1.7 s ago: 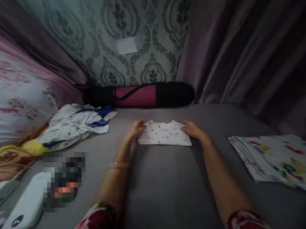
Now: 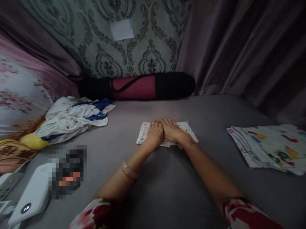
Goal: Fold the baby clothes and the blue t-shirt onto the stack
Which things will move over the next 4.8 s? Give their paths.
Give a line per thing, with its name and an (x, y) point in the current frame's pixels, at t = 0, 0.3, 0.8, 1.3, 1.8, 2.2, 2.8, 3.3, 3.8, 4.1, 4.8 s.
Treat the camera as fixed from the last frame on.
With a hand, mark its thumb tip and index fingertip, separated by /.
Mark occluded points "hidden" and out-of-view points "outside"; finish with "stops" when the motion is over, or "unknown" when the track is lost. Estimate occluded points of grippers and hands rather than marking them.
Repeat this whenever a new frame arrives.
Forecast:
left hand: (161, 132)/(161, 125) (162, 133)/(162, 125) (163, 133)/(162, 125) (162, 132)/(161, 124) (162, 131)/(160, 123) (159, 130)/(155, 124) (156, 129)/(151, 123) (162, 131)/(157, 124) (130, 116)/(137, 116) (130, 117)/(137, 117) (150, 122)/(152, 120)
right hand: (164, 130)/(161, 121) (164, 129)/(163, 121) (164, 129)/(163, 122) (166, 132)/(165, 124) (169, 131)/(169, 122) (173, 132)/(174, 124) (177, 129)/(178, 122) (168, 130)/(170, 123) (156, 130)/(159, 123) (147, 131)/(151, 123) (155, 128)/(158, 120)

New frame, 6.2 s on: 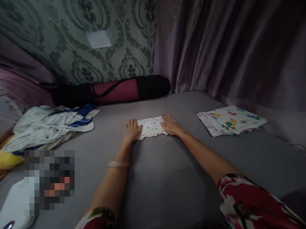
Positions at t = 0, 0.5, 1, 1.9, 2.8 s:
small white dotted baby garment: (152, 126) (152, 126) (152, 126) (177, 117) (237, 116)
left hand: (141, 125)/(136, 121) (131, 126)/(127, 127) (133, 129)/(130, 129) (165, 107)/(163, 108) (225, 114)/(220, 116)
right hand: (161, 123)/(163, 117) (172, 117)/(171, 118) (168, 121)/(171, 121) (198, 113)/(198, 113) unknown

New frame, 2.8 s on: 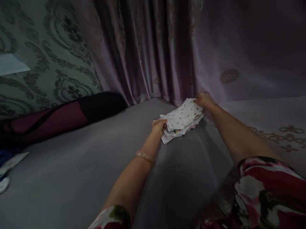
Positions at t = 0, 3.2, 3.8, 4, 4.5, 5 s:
small white dotted baby garment: (183, 116) hidden (168, 124) stops
white tie-front baby shirt with cartoon print: hidden outside (5, 202) (5, 202) (42, 193) (58, 185)
left hand: (168, 118)/(166, 121) outside outside outside outside (10, 176)/(6, 186)

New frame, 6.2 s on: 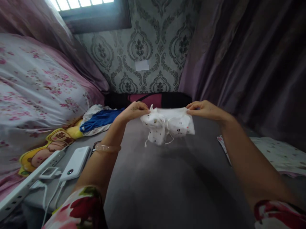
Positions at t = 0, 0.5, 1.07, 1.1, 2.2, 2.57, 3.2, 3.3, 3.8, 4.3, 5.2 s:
white tie-front baby shirt with cartoon print: (167, 124) (169, 122) (168, 126) (167, 125) (172, 117) (174, 133) (168, 172) (168, 165) (165, 151) (164, 147) (164, 144)
left hand: (151, 112)/(151, 112) (156, 108)/(155, 108) (155, 105)/(155, 106) (155, 106)/(155, 107) (156, 103)/(155, 103) (146, 118)/(148, 114) (149, 137)/(148, 139) (151, 137)/(150, 140) (151, 129)/(151, 130) (154, 126)/(153, 128) (155, 126)/(154, 123)
right hand: (189, 114)/(189, 116) (191, 109)/(189, 112) (191, 107)/(188, 108) (190, 108)/(188, 109) (192, 101)/(191, 102) (198, 119)/(195, 115) (182, 136)/(181, 140) (179, 137)/(179, 140) (173, 130)/(175, 132) (171, 126)/(172, 129) (187, 127)/(188, 133)

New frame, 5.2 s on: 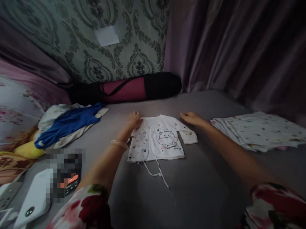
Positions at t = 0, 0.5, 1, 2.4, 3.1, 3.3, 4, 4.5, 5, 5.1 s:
left hand: (142, 119)/(140, 116) (170, 121)/(172, 119) (173, 126)/(171, 119) (166, 129)/(172, 122) (166, 128)/(173, 121) (163, 125)/(169, 118) (120, 145)/(115, 146) (101, 129)/(103, 130) (104, 132)/(101, 133) (103, 132)/(98, 133)
right hand: (179, 114)/(181, 121) (186, 128)/(186, 124) (205, 127)/(201, 127) (201, 120)/(201, 118) (180, 120)/(176, 118) (172, 122)/(169, 118) (139, 123)/(135, 119) (131, 127)/(134, 121) (131, 127)/(132, 120) (136, 124)/(135, 118)

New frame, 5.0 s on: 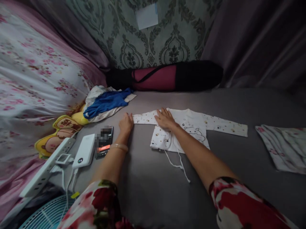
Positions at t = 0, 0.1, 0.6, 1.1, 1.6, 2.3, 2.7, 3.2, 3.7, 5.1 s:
left hand: (131, 115)/(128, 116) (130, 115)/(126, 115) (153, 150)/(149, 146) (156, 144)/(152, 142) (149, 147)/(149, 140) (170, 145)/(168, 141) (165, 143)/(166, 143) (176, 142)/(179, 142) (180, 151)/(182, 154) (182, 146)/(184, 148)
right hand: (156, 116)/(157, 110) (161, 113)/(161, 108) (211, 159)/(210, 146) (205, 155)/(205, 147) (211, 157)/(208, 151) (173, 145)/(175, 140) (179, 141)/(178, 141) (184, 131)/(180, 131) (176, 138)/(172, 137) (178, 135)/(174, 133)

